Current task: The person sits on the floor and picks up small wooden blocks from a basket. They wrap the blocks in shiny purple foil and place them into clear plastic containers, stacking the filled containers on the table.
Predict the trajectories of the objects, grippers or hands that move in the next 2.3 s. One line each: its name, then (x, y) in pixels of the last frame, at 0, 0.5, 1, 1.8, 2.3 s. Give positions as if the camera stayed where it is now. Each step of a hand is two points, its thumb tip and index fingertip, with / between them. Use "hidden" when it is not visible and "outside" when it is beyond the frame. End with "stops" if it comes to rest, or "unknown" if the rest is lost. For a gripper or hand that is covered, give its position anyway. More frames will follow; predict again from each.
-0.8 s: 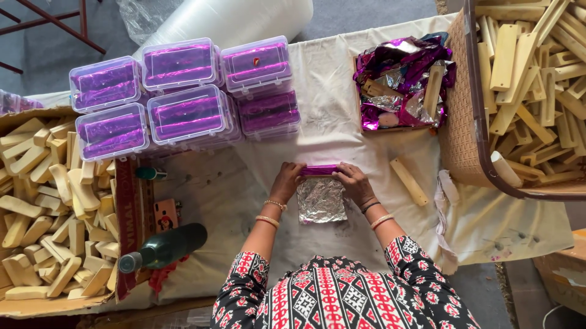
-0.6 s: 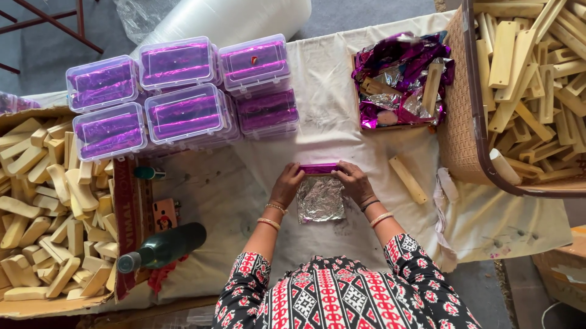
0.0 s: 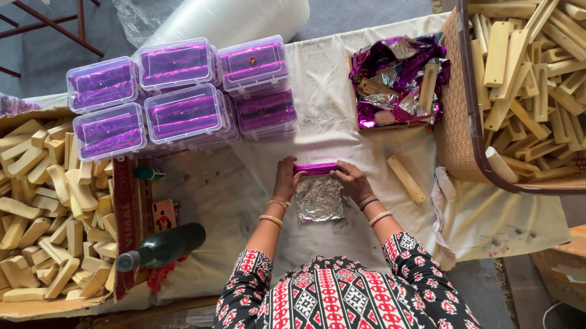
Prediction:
purple and silver foil sheet around a wooden block: (318, 173) (319, 174) (322, 177) (323, 184) (324, 186)
left hand: (305, 171)/(297, 162) (307, 175)/(302, 166) (305, 184)/(303, 171) (307, 193)/(304, 177) (305, 193)/(303, 179)
right hand: (335, 176)/(334, 171) (335, 176)/(336, 170) (339, 179)/(337, 166) (340, 184)/(339, 174) (343, 186)/(339, 172)

